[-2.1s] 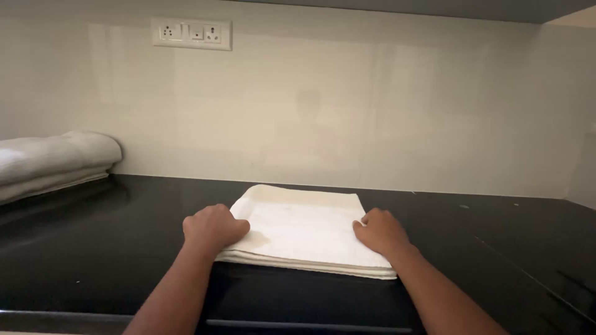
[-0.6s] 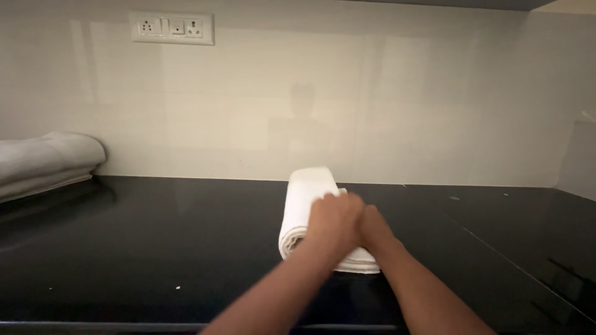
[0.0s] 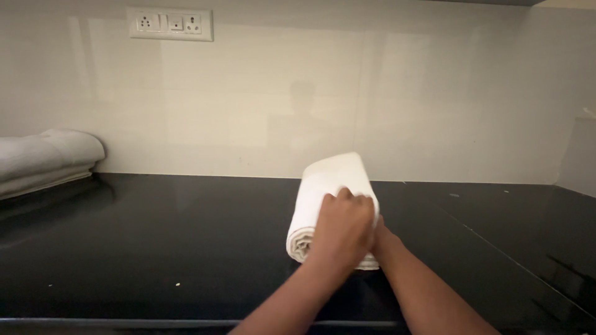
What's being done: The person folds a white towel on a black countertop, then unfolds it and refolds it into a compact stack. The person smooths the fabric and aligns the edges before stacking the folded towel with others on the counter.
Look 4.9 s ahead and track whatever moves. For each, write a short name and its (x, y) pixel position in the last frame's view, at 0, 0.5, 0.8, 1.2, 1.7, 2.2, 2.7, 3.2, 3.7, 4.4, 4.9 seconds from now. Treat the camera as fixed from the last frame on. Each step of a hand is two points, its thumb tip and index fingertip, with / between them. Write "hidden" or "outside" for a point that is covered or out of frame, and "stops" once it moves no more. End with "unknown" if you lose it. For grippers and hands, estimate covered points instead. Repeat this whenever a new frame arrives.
folded white towel: (333, 207) (331, 213) (334, 209) (335, 212) (335, 213) (334, 213) (318, 219) (304, 217) (304, 217) (297, 221) (298, 217)
left hand: (364, 217)/(360, 211) (355, 254)/(352, 203) (359, 242)/(345, 198) (370, 250)/(349, 207) (384, 260)/(351, 218) (388, 260)/(346, 216) (305, 232)/(319, 228) (299, 226)/(294, 221) (300, 226)/(305, 205) (275, 215)/(280, 208) (288, 216)/(287, 197)
right hand: (330, 217)/(334, 211) (337, 201)/(329, 192) (348, 198)/(341, 197) (354, 187)/(350, 197) (364, 195)/(366, 185) (340, 197)/(343, 195) (340, 206)/(350, 198) (329, 207)/(341, 200) (344, 201)/(362, 197) (360, 209)/(371, 209) (362, 187)/(367, 185)

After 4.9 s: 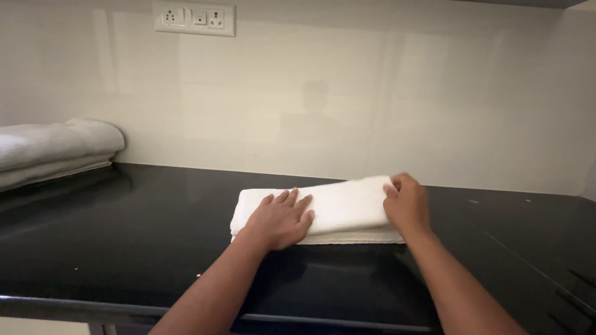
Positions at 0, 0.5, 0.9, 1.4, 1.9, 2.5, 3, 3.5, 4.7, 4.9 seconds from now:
left hand: (309, 212)/(308, 193) (310, 219)/(306, 202) (315, 224)/(314, 207) (317, 219)/(315, 204) (259, 177)/(277, 179) (301, 207)/(302, 191) (325, 201)/(304, 190) (334, 204)/(338, 195) (344, 209)/(339, 197) (343, 212)/(335, 196)
right hand: (386, 186)/(391, 184) (372, 179)/(374, 170) (324, 211)/(325, 197) (349, 203)/(372, 191) (359, 207)/(374, 192) (360, 208)/(377, 195) (354, 205)/(373, 196) (347, 210)/(359, 195) (356, 204)/(378, 195) (367, 199)/(371, 200)

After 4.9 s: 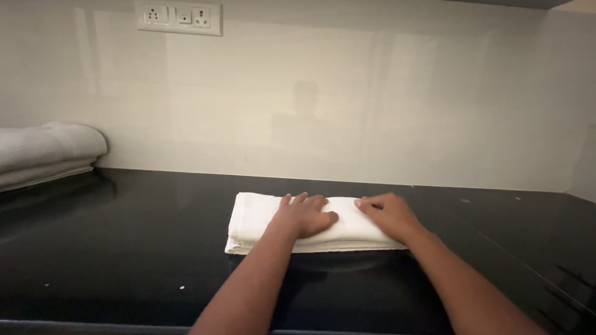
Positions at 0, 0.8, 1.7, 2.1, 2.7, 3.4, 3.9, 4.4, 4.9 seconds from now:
folded white towel: (315, 223) (318, 225) (320, 226) (318, 227) (316, 225) (309, 224) (313, 235) (314, 236) (327, 236)
left hand: (334, 216)/(326, 200) (340, 215)/(329, 201) (339, 218)/(330, 201) (337, 218)/(329, 200) (285, 202)/(299, 203) (273, 210)/(270, 201) (289, 219)/(273, 219) (293, 216)/(293, 196) (302, 214)/(295, 214)
right hand: (357, 203)/(362, 203) (385, 249)/(358, 205) (407, 205)/(393, 209) (347, 215)/(354, 199) (344, 213)/(354, 199) (346, 204)/(367, 216) (355, 213)/(365, 204) (339, 222)/(346, 213) (350, 218)/(349, 200)

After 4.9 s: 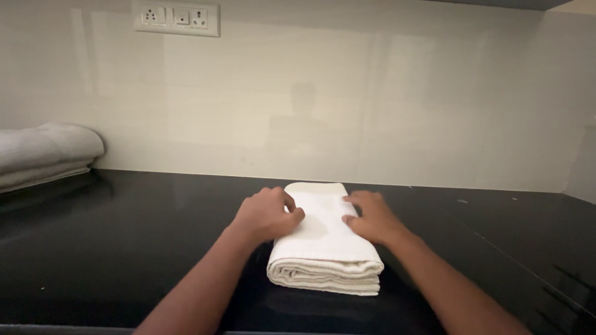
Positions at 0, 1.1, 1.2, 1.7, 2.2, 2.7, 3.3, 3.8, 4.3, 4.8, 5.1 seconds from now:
folded white towel: (322, 236) outside outside outside outside outside stops
crumpled white towel: hidden hidden hidden hidden hidden hidden outside outside outside (567, 250) (432, 223)
left hand: (297, 214)/(290, 214) (38, 228)/(19, 229) (19, 229)/(4, 239) (0, 248)/outside (9, 230)/(5, 201) (109, 229)/(96, 208) (390, 227)/(377, 212) (455, 256)/(444, 246) (452, 258)/(436, 251) (374, 240)/(372, 204) (276, 231)/(273, 213)
right hand: (345, 218)/(345, 200) (75, 232)/(96, 215) (45, 226)/(75, 214) (20, 212)/(66, 198) (13, 223)/(45, 214) (184, 223)/(199, 221) (527, 258)/(549, 252) outside outside (396, 241)/(397, 240) (295, 237)/(295, 232)

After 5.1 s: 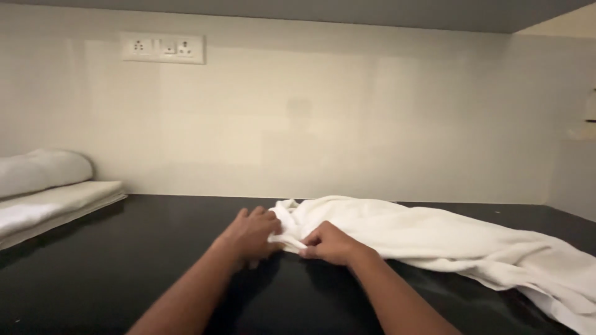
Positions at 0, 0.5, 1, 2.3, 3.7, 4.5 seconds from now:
crumpled white towel: (433, 238) (370, 228) (360, 229) (362, 235) (337, 235) (328, 235)
left hand: (285, 249)/(280, 231) (259, 246)/(249, 231) (223, 207)/(225, 192) (208, 204)/(203, 199) (188, 198)/(189, 193) (246, 233)/(252, 212)
right hand: (302, 254)/(302, 248) (272, 236)/(267, 228) (265, 216)/(267, 201) (281, 252)/(266, 248) (311, 203)/(305, 195) (289, 252)/(295, 243)

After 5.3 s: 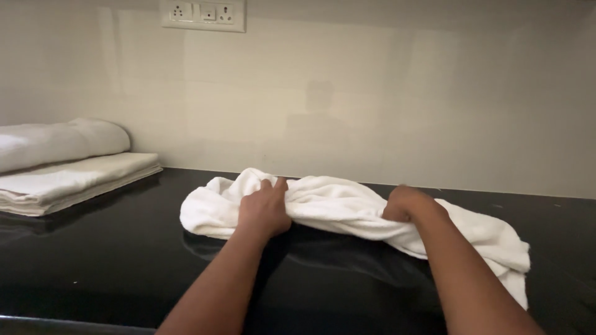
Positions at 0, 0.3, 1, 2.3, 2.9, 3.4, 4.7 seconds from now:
crumpled white towel: (354, 210) (350, 118) (342, 202) (330, 197) (333, 199) (340, 191) (337, 134)
left hand: (283, 219)/(283, 185) (277, 160)/(281, 142) (286, 189)/(286, 170) (282, 186)/(283, 158) (316, 220)/(299, 204) (291, 203)/(284, 194) (262, 154)/(256, 114)
right hand: (386, 208)/(396, 189) (400, 147)/(420, 116) (334, 202)/(324, 190) (329, 170)/(320, 177) (350, 226)/(351, 221) (397, 174)/(401, 172) (385, 141)/(415, 118)

